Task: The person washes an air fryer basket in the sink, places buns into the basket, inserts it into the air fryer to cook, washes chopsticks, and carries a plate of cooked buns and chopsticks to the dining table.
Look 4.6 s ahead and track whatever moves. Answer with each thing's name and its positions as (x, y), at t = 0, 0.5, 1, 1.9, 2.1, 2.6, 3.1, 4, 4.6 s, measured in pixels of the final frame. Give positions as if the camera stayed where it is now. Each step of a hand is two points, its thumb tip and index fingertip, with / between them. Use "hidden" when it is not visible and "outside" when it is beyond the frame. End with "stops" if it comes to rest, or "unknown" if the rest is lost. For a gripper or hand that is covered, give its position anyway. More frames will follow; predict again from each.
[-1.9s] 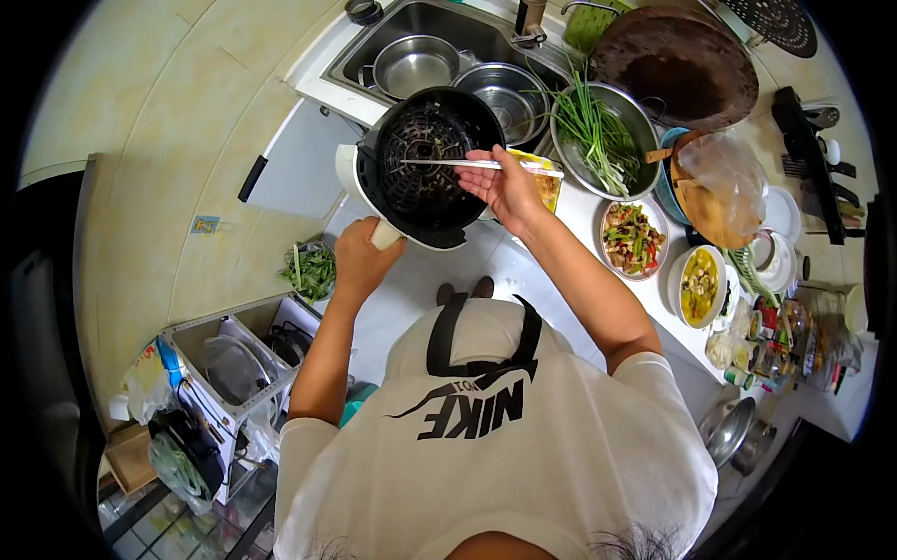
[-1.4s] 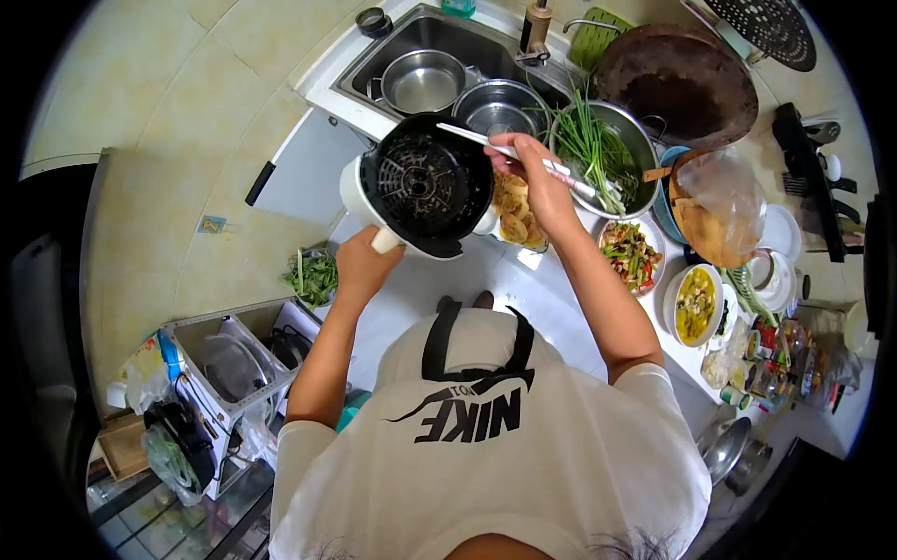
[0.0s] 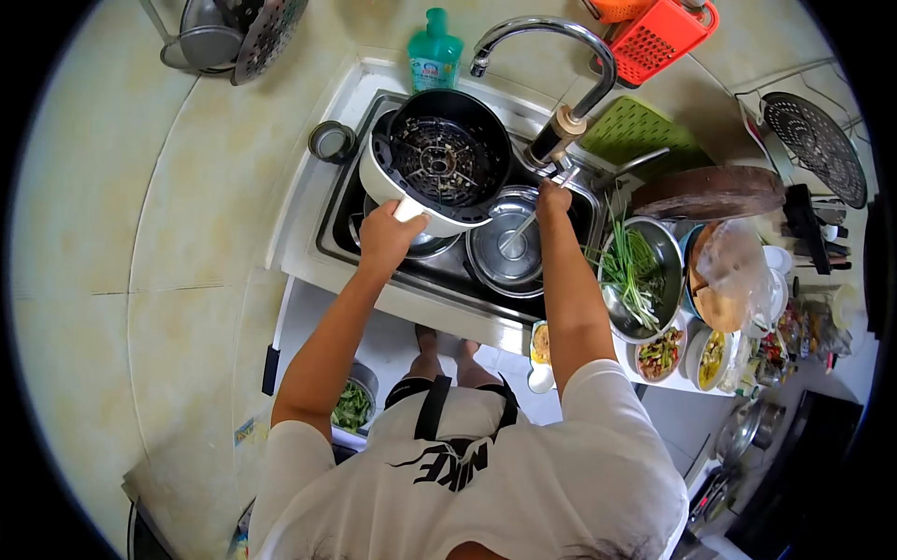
white and black air fryer basket: (437, 160) (446, 147) (442, 155) (460, 190) (480, 181) (480, 194) (464, 201) (475, 202) (441, 191)
pair of white chopsticks: (541, 207) (528, 194) (528, 79) (607, 231) (603, 252) (563, 259) (489, 243) (509, 247) (505, 234)
chrome gooseneck faucet: (577, 62) (581, 57) (576, 48) (582, 83) stops
left hand: (426, 216)/(412, 212) (427, 200)/(417, 194) (426, 213)/(424, 204) (439, 264)/(437, 249) (456, 250)/(452, 235) (451, 260)/(449, 245) (439, 264)/(431, 254) (448, 262)/(448, 246) (429, 252)/(412, 246)
right hand: (542, 177)/(542, 183) (539, 142)/(531, 141) (537, 32)/(542, 14) (646, 169)/(599, 155) (652, 200)/(603, 184) (577, 240)/(558, 251) (489, 238)/(477, 240) (504, 248)/(502, 244) (504, 233)/(498, 234)

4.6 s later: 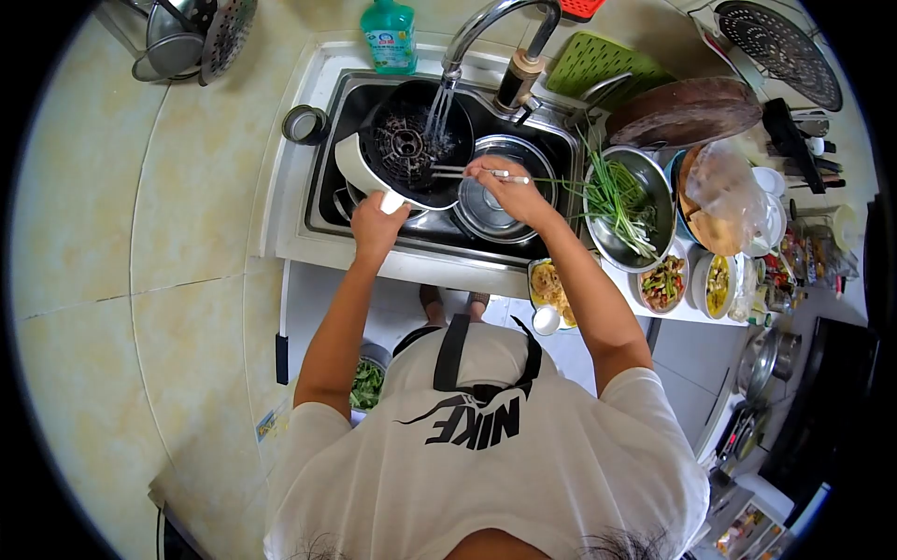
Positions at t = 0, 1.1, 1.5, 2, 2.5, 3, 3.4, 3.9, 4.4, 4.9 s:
white and black air fryer basket: (411, 146) (420, 141) (416, 162) (410, 157) (414, 141) (438, 135) (459, 130) (458, 130) (447, 129) (451, 141)
pair of white chopsticks: (479, 174) (481, 160) (488, 167) (499, 165) (516, 175) (510, 198) (514, 201) (509, 205) (520, 204) (559, 194)
left hand: (408, 207)/(391, 205) (413, 204)/(404, 198) (413, 214)/(407, 209) (408, 199)/(399, 204) (412, 155)/(386, 152) (442, 136)/(414, 126) (460, 130)/(427, 121) (460, 129)/(427, 119) (445, 129)/(412, 122) (439, 118)/(417, 124)
right hand: (478, 171)/(473, 175) (479, 159)/(478, 157) (481, 163)/(481, 166) (496, 159)/(490, 163) (513, 171)/(507, 174) (503, 201)/(504, 196) (507, 220)/(517, 213) (502, 224)/(510, 215) (515, 221)/(521, 215) (555, 190)/(557, 188)

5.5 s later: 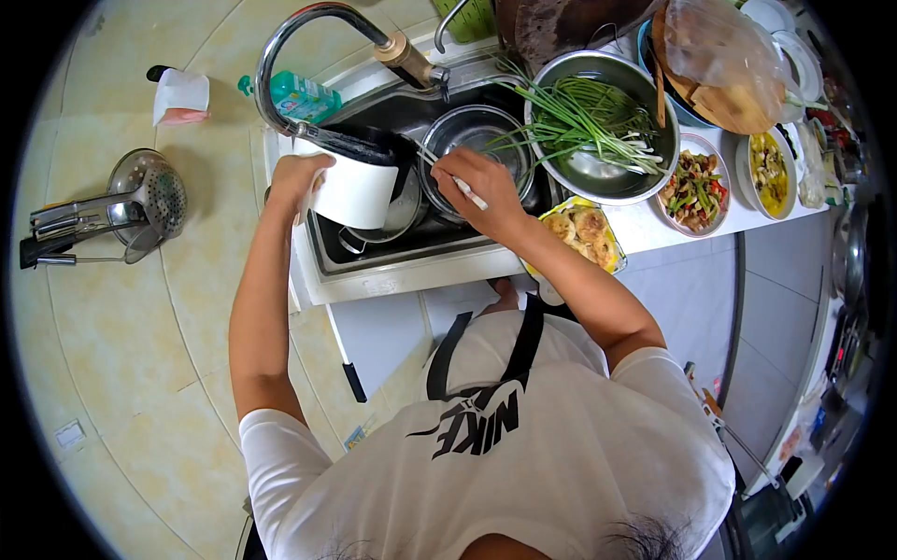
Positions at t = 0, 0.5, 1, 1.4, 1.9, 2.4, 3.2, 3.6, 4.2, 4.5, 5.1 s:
white and black air fryer basket: (359, 174) (358, 174) (356, 174) (356, 186) (357, 188) (356, 192) (350, 188) (366, 171) (350, 158) (357, 166) (353, 172)
pair of white chopsticks: (451, 175) (455, 177) (451, 181) (445, 190) (445, 185) (447, 185) (434, 176) (417, 176) (427, 179) (398, 167) (396, 153)
left hand: (331, 161)/(322, 174) (331, 159)/(325, 167) (327, 160)/(319, 170) (333, 169)/(324, 179) (331, 170)/(323, 180) (333, 180)/(325, 192) (344, 239)/(342, 235) (359, 222)/(359, 215) (352, 215)/(348, 208) (355, 226)/(348, 220) (352, 232)/(346, 225)
right hand: (443, 176)/(442, 173) (446, 177)/(446, 175) (442, 182)/(441, 177) (436, 189)/(435, 186) (437, 186)/(435, 183) (441, 186)/(439, 182) (431, 172)/(428, 176) (413, 167)/(410, 174) (423, 165)/(421, 175) (393, 146)/(392, 168) (400, 136)/(389, 146)

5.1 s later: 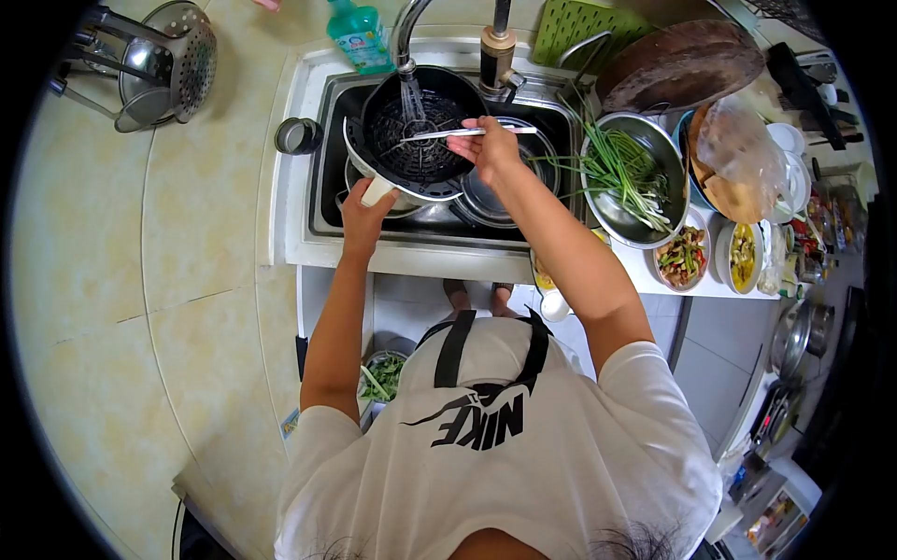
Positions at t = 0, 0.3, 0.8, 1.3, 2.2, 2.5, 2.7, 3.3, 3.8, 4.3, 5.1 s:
white and black air fryer basket: (419, 133) (418, 129) (391, 140) (398, 128) (385, 141) (387, 153) (386, 159) (387, 166) (426, 114) (452, 91) (427, 182)
pair of white chopsticks: (469, 133) (472, 131) (524, 126) (540, 129) (498, 131) (498, 126) (459, 42) (534, 87) (594, 135) (649, 178) (669, 250)
chrome gooseneck faucet: (481, 7) (481, 7) (481, 7) (481, 7) outside outside outside (460, 2) outside stops
left hand: (395, 192)/(386, 184) (395, 190)/(383, 181) (378, 191)/(370, 187) (383, 175)/(372, 172) (370, 195)/(362, 192) (369, 203)/(360, 201) (367, 209)/(357, 204) (372, 195)/(355, 191) (446, 126)/(422, 113) (470, 121)/(461, 105) (390, 222)/(370, 219)
right hand: (481, 119)/(464, 124) (486, 119)/(469, 122) (527, 111)/(510, 121) (534, 98)/(518, 99) (499, 104)/(496, 99) (488, 86)/(487, 77) (432, 44)/(439, 40) outside (580, 84)/(557, 84) (652, 128)/(623, 126) (701, 205)/(663, 194)

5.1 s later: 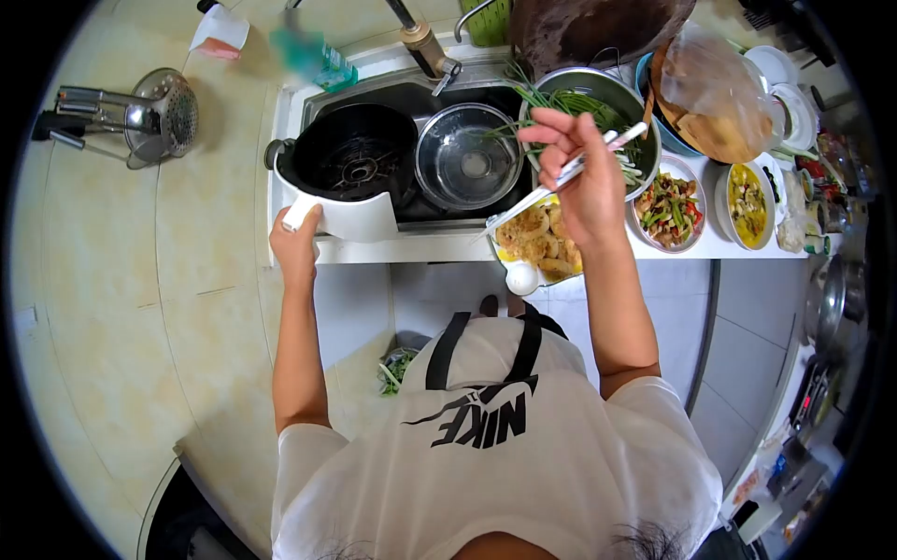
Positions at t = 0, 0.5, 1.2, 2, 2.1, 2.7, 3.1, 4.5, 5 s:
white and black air fryer basket: (349, 169) (329, 253) (599, 316) (759, 400) (763, 401) (772, 422) (778, 432) (774, 455) (772, 455)
pair of white chopsticks: (565, 178) (509, 306) (692, 423) (737, 463) (740, 460) (750, 472) (747, 488) (750, 541) (774, 494)
empty clear plastic bag: hidden hidden (770, 458) (770, 458) (770, 458) (770, 458) (769, 458) (749, 521) (767, 492)
left hand: (318, 206)/(308, 207) (300, 318)/(290, 309) (519, 365)/(505, 346) (754, 414)/(756, 402) (762, 413)/(765, 401) (776, 423)/(773, 417) (777, 438)/(777, 431) (763, 471)/(762, 465) (774, 484)/(788, 471)
right hand: (589, 115)/(537, 116) (492, 261)/(473, 249) (713, 397)/(702, 373) (756, 442)/(750, 439) (757, 441)/(750, 444) (765, 456)/(759, 458) (767, 464)/(770, 470) (751, 536)/(753, 534) (774, 493)/(777, 490)

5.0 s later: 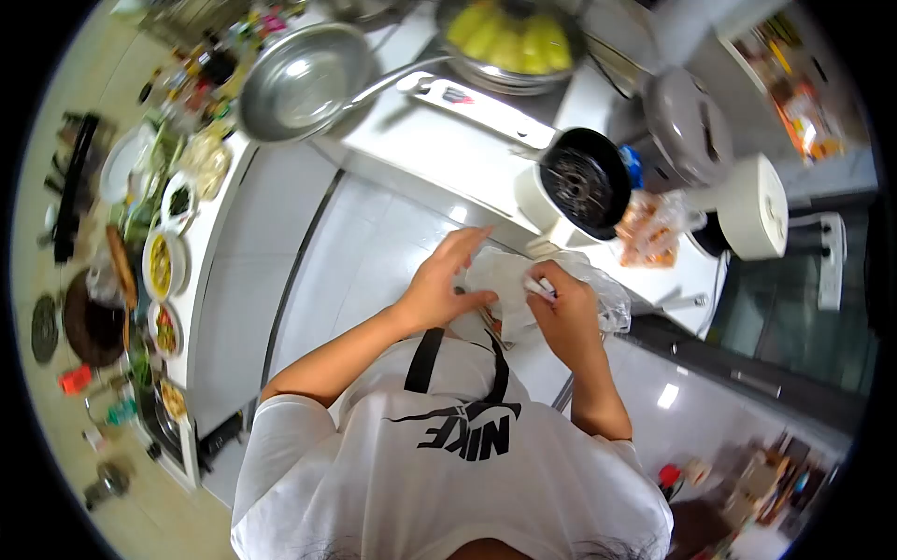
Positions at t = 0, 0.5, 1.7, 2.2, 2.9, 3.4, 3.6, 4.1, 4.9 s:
pair of white chopsticks: (540, 290) (307, 357) (238, 484) (244, 490) (265, 437) (258, 363) (245, 345) (201, 286) (218, 259)
empty clear plastic bag: (547, 291) (298, 310) (289, 513) (304, 498) hidden hidden hidden hidden hidden
left hand: (493, 292)/(494, 231) (285, 352)/(282, 346) (301, 529)/(300, 528) (323, 505)/(314, 501) (249, 411)/(255, 414) (215, 344)/(219, 339) (187, 322)/(193, 316) (181, 224)/(187, 217) (186, 150)/(186, 156)
right hand: (536, 292)/(535, 278) (306, 368)/(301, 358) (242, 490)/(239, 483) (245, 496)/(242, 492) (240, 433)/(245, 426) (253, 369)/(257, 362) (239, 350)/(246, 344) (196, 290)/(201, 285) (212, 262)/(219, 257)

